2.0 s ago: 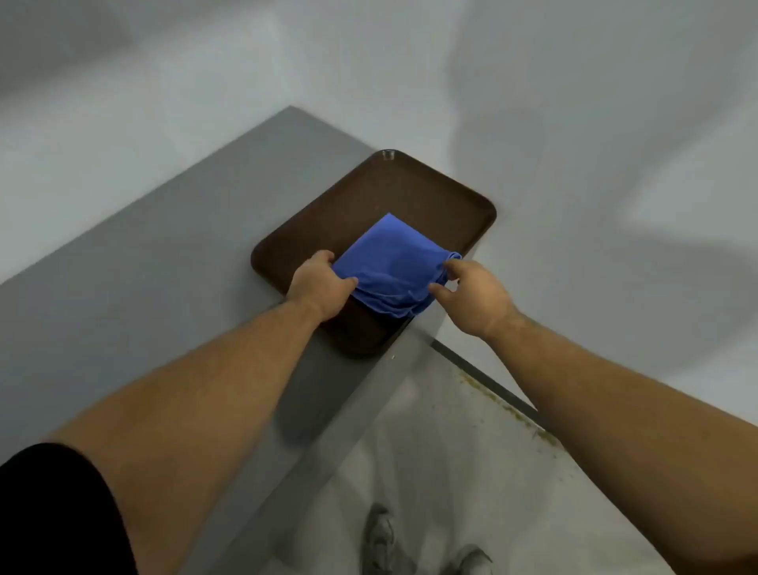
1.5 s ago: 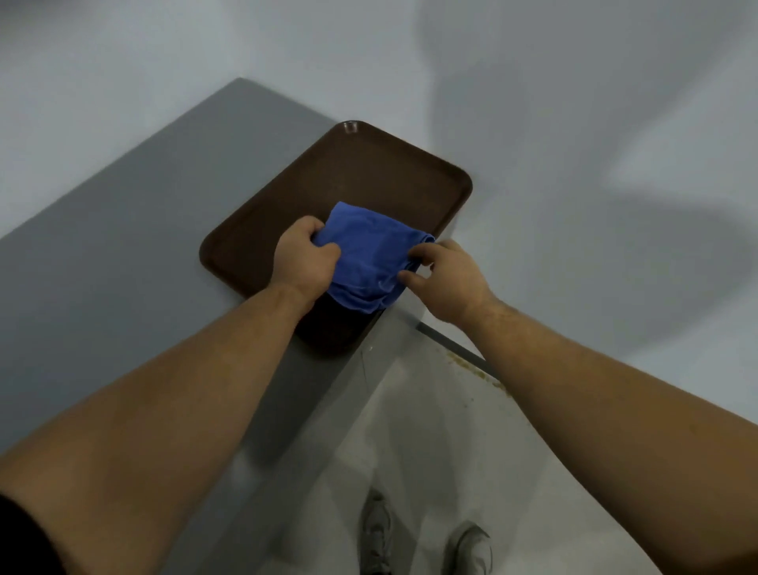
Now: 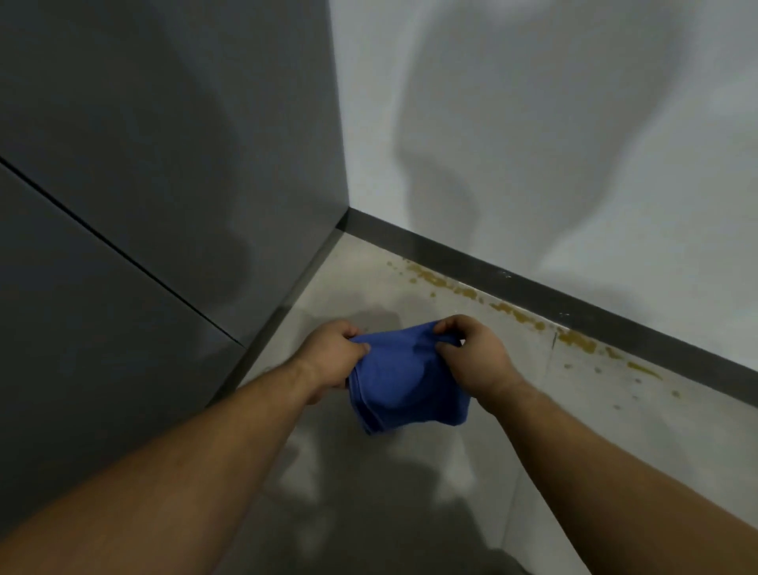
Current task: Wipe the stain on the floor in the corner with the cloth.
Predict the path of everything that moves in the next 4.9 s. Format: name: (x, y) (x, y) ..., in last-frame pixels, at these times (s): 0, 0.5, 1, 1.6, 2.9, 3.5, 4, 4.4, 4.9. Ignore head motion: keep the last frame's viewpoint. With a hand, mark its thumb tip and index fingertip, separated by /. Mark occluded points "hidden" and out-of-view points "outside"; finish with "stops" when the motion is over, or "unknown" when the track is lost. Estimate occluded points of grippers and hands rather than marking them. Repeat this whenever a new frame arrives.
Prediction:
blue cloth: (406, 377) (394, 343) (387, 319) (411, 301) (449, 268) (433, 279) (430, 298) (460, 315) (458, 269)
left hand: (360, 345)/(364, 346) (346, 402)/(319, 314) (350, 397)/(320, 317) (350, 400)/(323, 317) (355, 398)/(326, 316) (358, 396)/(326, 315) (356, 397)/(325, 313) (365, 385)/(326, 307) (414, 326)/(415, 292)
right hand: (445, 345)/(433, 332) (390, 345)/(412, 314) (362, 322)/(375, 294) (406, 301)/(406, 278) (449, 273)/(451, 261) (429, 295)/(422, 270) (418, 314)/(422, 293) (466, 320)/(465, 305) (457, 281)/(456, 270)

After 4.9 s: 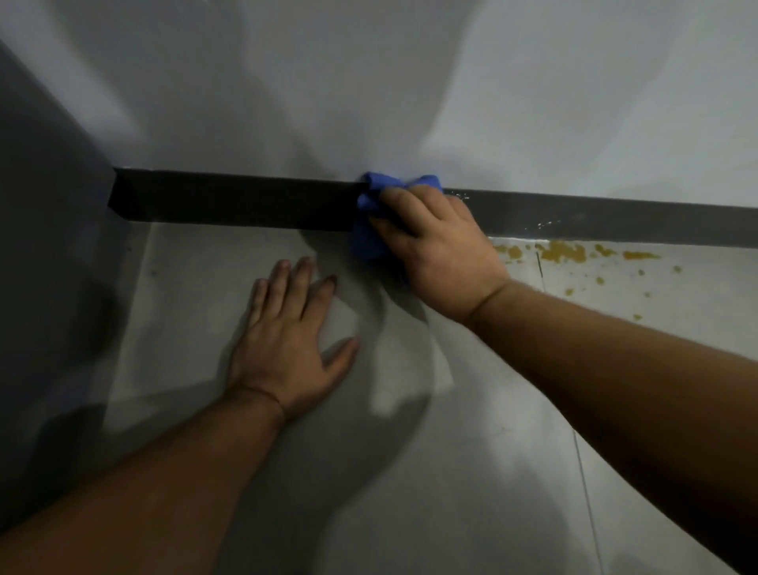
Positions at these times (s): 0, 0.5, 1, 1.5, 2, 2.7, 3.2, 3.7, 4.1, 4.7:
blue cloth: (386, 216) (389, 249) (468, 277) (457, 301) (475, 307) (552, 286) (576, 280) (622, 292) (631, 310) (665, 285)
left hand: (352, 340)/(326, 279) (355, 342)/(325, 281) (354, 340)/(324, 279) (347, 335)/(325, 278) (348, 339)/(325, 281) (458, 333)/(432, 288) stops
right hand: (393, 237)/(381, 218) (397, 259)/(392, 227) (473, 285)/(489, 261) (429, 323)/(440, 281) (450, 333)/(460, 284) (521, 284)/(540, 250) (543, 277)/(566, 244) (596, 286)/(618, 257) (603, 307)/(624, 270) (684, 277)/(685, 257)

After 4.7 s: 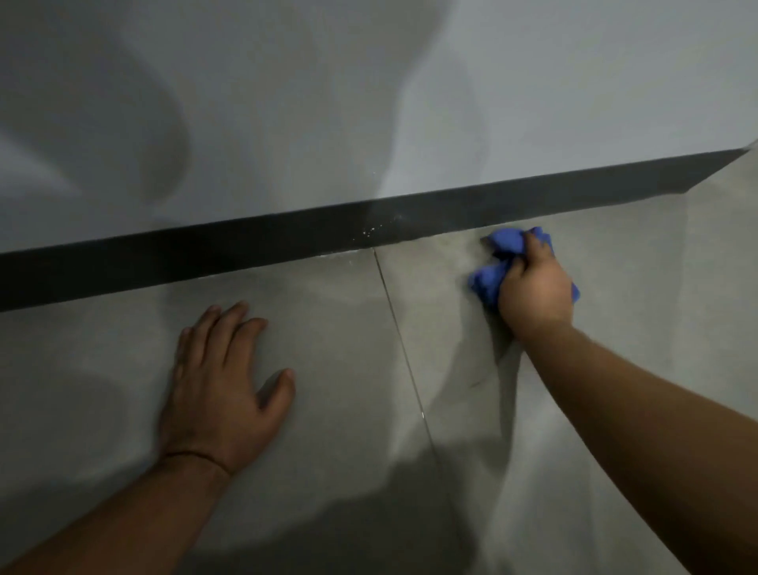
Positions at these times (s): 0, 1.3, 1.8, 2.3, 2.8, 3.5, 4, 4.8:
blue cloth: (512, 266) (318, 259) (423, 261) (425, 266) (307, 290) (194, 319) (308, 292) (364, 281)
left hand: (283, 374)/(258, 328) (287, 374)/(257, 330) (285, 374)/(258, 328) (283, 373)/(257, 327) (249, 374)/(241, 324) (175, 386)/(163, 333) (175, 388)/(163, 340) (182, 387)/(166, 339)
right hand: (522, 255)/(523, 234) (309, 293)/(342, 225) (414, 262)/(440, 234) (414, 260)/(447, 239) (279, 310)/(296, 254) (195, 333)/(167, 284) (296, 318)/(295, 262) (360, 290)/(350, 253)

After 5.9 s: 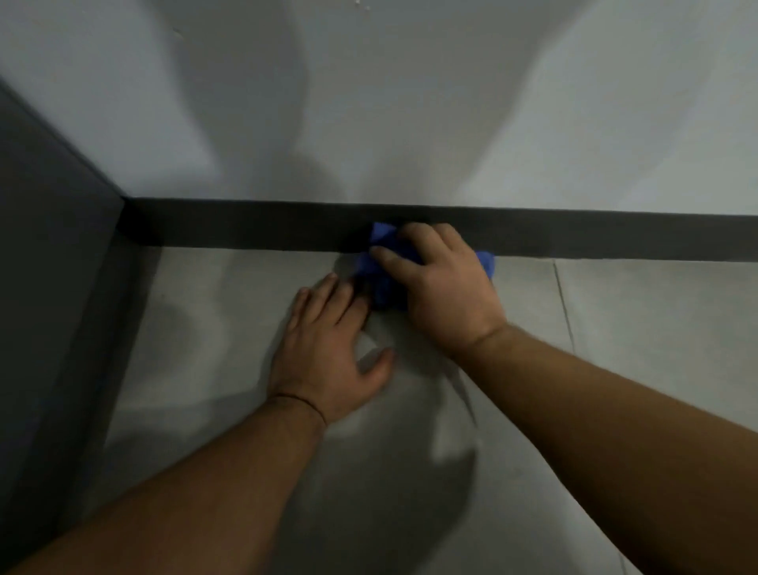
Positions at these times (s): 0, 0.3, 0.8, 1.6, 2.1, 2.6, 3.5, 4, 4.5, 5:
blue cloth: (403, 263) (407, 244) (442, 258) (581, 271) (409, 273) (528, 282) (478, 279) (503, 282) (496, 242) (463, 281)
right hand: (397, 273)/(382, 247) (392, 256)/(375, 234) (454, 272)/(454, 241) (587, 282)/(584, 268) (396, 294)/(386, 259) (546, 294)/(537, 258) (468, 296)/(487, 264) (520, 281)/(509, 257) (510, 245)/(524, 236) (471, 269)/(478, 240)

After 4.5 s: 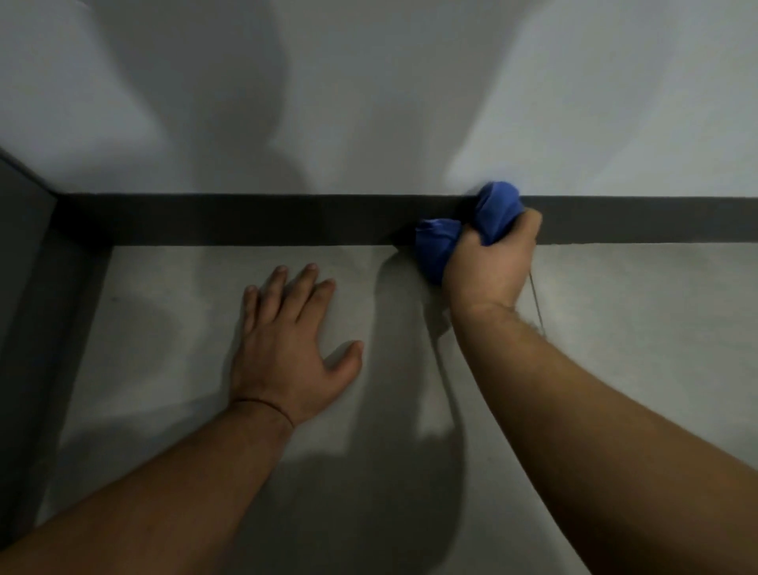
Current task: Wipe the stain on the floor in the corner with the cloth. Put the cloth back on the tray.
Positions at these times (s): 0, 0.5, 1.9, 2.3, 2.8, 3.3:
blue cloth: (465, 230) (432, 272) hidden hidden hidden hidden
right hand: (479, 233)/(493, 223) (439, 259)/(445, 229) unknown

